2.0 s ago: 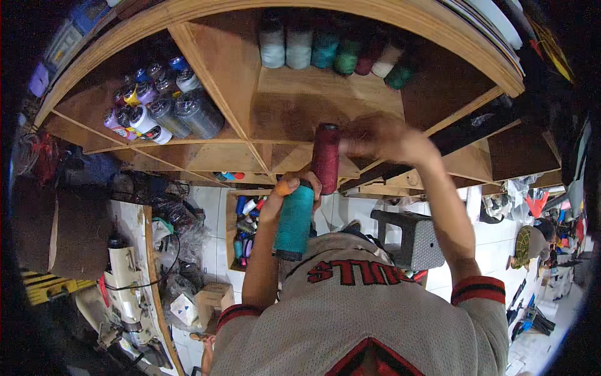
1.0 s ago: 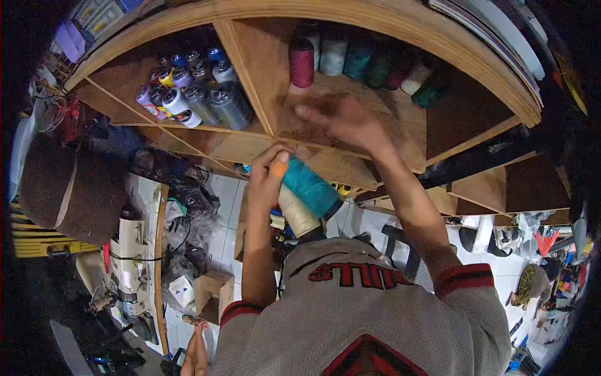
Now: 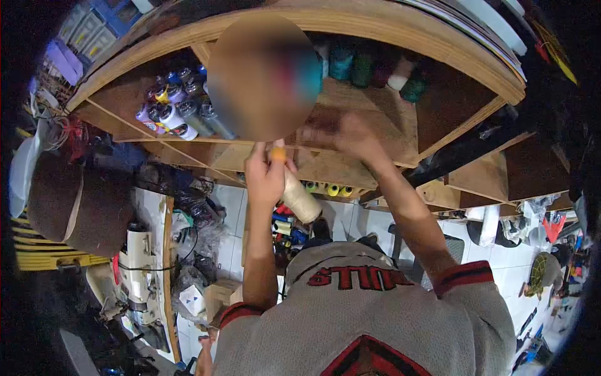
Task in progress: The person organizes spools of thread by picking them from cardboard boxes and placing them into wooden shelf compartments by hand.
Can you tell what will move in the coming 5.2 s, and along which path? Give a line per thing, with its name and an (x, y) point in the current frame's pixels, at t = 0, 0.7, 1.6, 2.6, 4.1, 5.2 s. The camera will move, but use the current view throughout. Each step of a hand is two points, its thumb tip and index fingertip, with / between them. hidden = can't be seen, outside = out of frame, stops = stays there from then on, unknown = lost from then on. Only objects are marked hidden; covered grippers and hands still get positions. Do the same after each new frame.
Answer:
beige thread spool: (299, 197) hidden (333, 69) stops
lavender thread spool: hidden hidden hidden hidden (472, 207) (385, 140)
yellow thread spool: hidden hidden (499, 176) (496, 173) (490, 234) (393, 220)
bright green thread spool: hidden hidden (507, 177) (506, 185) (485, 258) (415, 229)
pale cream thread spool: hidden hidden hidden hidden (458, 226) (370, 216)
left hand: (281, 140)/(284, 134) (271, 134)/(267, 117) (496, 208)/(499, 199) (470, 218)/(472, 210) (465, 212)/(471, 210) (385, 205)/(407, 194)
right hand: (306, 137)/(311, 118) (331, 80)/(341, 75) (472, 150)/(485, 120) (476, 144)/(488, 119) (498, 206)/(488, 185) (424, 131)/(410, 103)

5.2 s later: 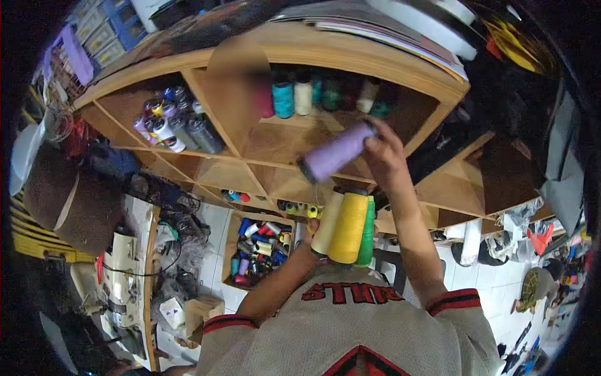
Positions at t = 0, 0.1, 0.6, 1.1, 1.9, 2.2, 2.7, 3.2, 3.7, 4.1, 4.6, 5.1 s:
lavender thread spool: (338, 152) (329, 128) (252, 110) stops
yellow thread spool: (348, 227) (335, 223) (258, 202) (268, 192) (282, 111) stops
bright green thread spool: (366, 232) (351, 228) (269, 201) (265, 198) (260, 194) (275, 185) (300, 108) stops
pale cream thread spool: (328, 223) (315, 219) (243, 210) (253, 202) (244, 205) (253, 206) (257, 207) (268, 190) (254, 130) stops
dark purple thread spool: hidden hidden hidden hidden hidden (272, 207) (273, 206) (250, 183) (238, 191) (245, 181) (278, 127) (273, 130)
left hand: (336, 209)/(368, 206) (291, 216)/(348, 200) (213, 218)/(258, 181) (232, 207)/(260, 180) (220, 211)/(242, 191) (233, 213)/(248, 181) (239, 214)/(261, 183) (259, 194)/(259, 174) (228, 187)/(223, 176) (247, 181)/(233, 168) (259, 183)/(238, 165) (304, 211)/(301, 203)
right hand: (370, 141)/(361, 119) (351, 118)/(348, 99) (250, 107)/(261, 93) (256, 193)/(272, 185) (276, 144)/(285, 129) (273, 191)/(278, 175) (297, 120)/(306, 107) (268, 191)/(275, 171) (251, 148)/(261, 129) (255, 175)/(259, 154) (270, 143)/(286, 129) (323, 219)/(322, 214)

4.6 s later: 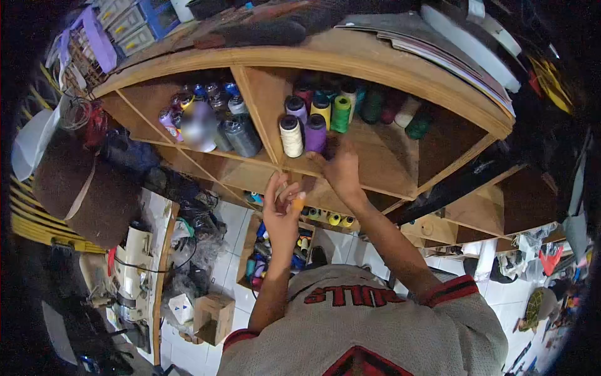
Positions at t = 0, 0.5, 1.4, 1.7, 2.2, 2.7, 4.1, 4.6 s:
wrapped maroon spool with yellow label: hidden hidden hidden hidden hidden hidden (295, 265) (309, 262)
left hand: (302, 195)/(280, 174) (342, 225)/(340, 216) (376, 281)/(372, 271) (357, 292)/(352, 284) (282, 273)/(281, 273) (279, 274)/(275, 272) (293, 269)/(293, 270) (296, 274)/(291, 276)
right hand: (312, 152)/(328, 139) (360, 234)/(358, 228) (430, 324)/(422, 322) (424, 317)/(419, 312) (302, 275)/(304, 275) (290, 272)/(291, 267) (293, 251)/(298, 247) (301, 243)/(301, 249)

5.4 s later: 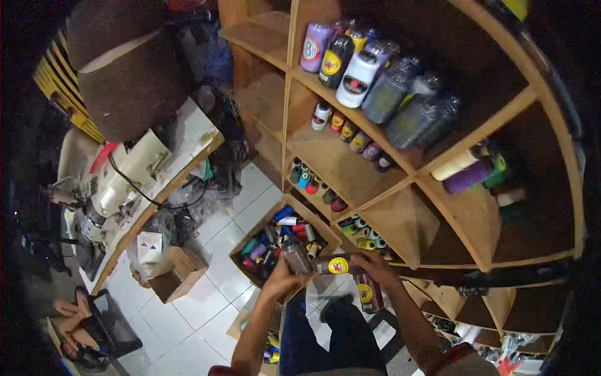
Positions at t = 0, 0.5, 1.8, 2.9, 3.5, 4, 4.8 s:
wrapped brown spool with yellow label: (335, 265) (364, 242) (332, 127) stops
wrapped maroon spool with yellow label: (368, 292) (391, 286) (337, 149) (335, 148) (328, 135) (337, 139) (342, 139)
wrapped gray-brown spool with yellow label: (296, 257) (338, 238) (264, 241) (307, 163) (302, 196) (292, 198) (353, 150)
left hand: (310, 276)/(299, 250) (348, 259)/(337, 233) (268, 250)/(266, 239) (305, 172)/(310, 162) (300, 206)/(305, 196) (291, 207)/(294, 199) (297, 195)/(315, 198)
right hand: (353, 260)/(354, 254) (393, 238)/(387, 235) (325, 121)/(341, 115) (328, 155)/(335, 150) (328, 132)/(347, 127) (327, 126)/(342, 118) (348, 153)/(361, 147)

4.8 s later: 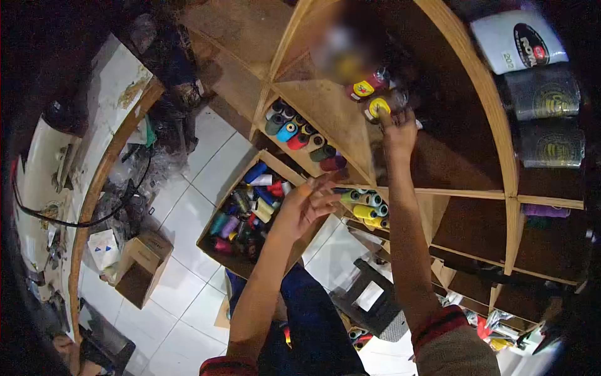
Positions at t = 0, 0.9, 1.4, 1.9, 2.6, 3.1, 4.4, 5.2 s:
wrapped dark gray spool: hidden (241, 201) (266, 261) (244, 238) (231, 237) (216, 252) hidden hidden
wrapped silver spool with yellow label: hidden hidden (241, 194) (256, 201) (223, 249) (205, 261) (271, 227) (242, 248)
wrapped dark brown spool with yellow label: hidden hidden hidden hidden hidden hidden (281, 215) (264, 238)
wrapped maroon spool with yellow label: hidden hidden hidden hidden hidden hidden (305, 228) (393, 129)
left hand: (304, 180)/(327, 178) (251, 210)/(240, 209) (275, 267)/(261, 254) (248, 238)/(234, 227) (211, 244)/(219, 232) (189, 260)/(198, 244) (257, 216)/(277, 193) (224, 233)/(254, 203)
right hand: (379, 110)/(394, 102) (273, 228)/(273, 221) (249, 197)/(248, 191) (258, 207)/(264, 204) (249, 228)/(246, 232) (246, 237)/(251, 231) (289, 230)/(291, 212) (421, 112)/(413, 120)

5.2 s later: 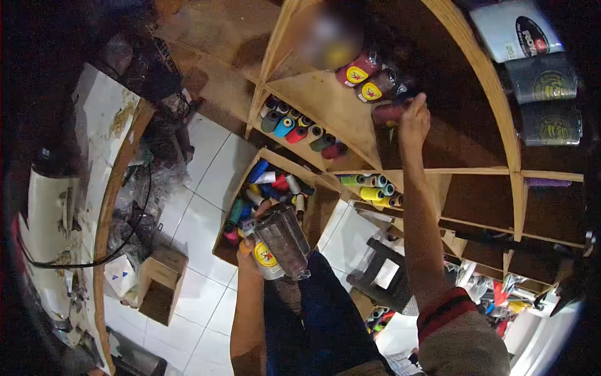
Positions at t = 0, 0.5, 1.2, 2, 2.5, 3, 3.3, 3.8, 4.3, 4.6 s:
wrapped dark gray spool: hidden hidden hidden (272, 212) (261, 212) (309, 190) (302, 177) (305, 47) (295, 51) (295, 51)
wrapped silver spool with yellow label: (264, 254) (256, 254) (270, 231) (257, 231) (247, 234) (254, 213) (263, 202) (263, 200) (276, 183) (289, 171)
wrapped dark brown spool with yellow label: (285, 242) (279, 246) (290, 221) (413, 121) (399, 120) (394, 116) stops
wrapped maroon spool with yellow label: (393, 114) (394, 104) (386, 103) stops
left hand: (244, 243)/(267, 206) (238, 247)/(264, 207) (253, 219)/(274, 186) (241, 214)/(255, 186) (230, 220)/(243, 192) (267, 205)/(256, 178) (284, 202)/(263, 172) (272, 189)/(259, 170) (273, 181)/(260, 152) (302, 173)/(280, 146)
right hand: (418, 93)/(410, 101) (396, 100)/(409, 111) (319, 198)/(327, 179) (418, 122)/(430, 113) (400, 120)/(411, 106) (349, 162)/(308, 182) (327, 164)/(324, 164) (308, 46)/(317, 22) (296, 114)/(303, 87) (289, 200)/(298, 160)

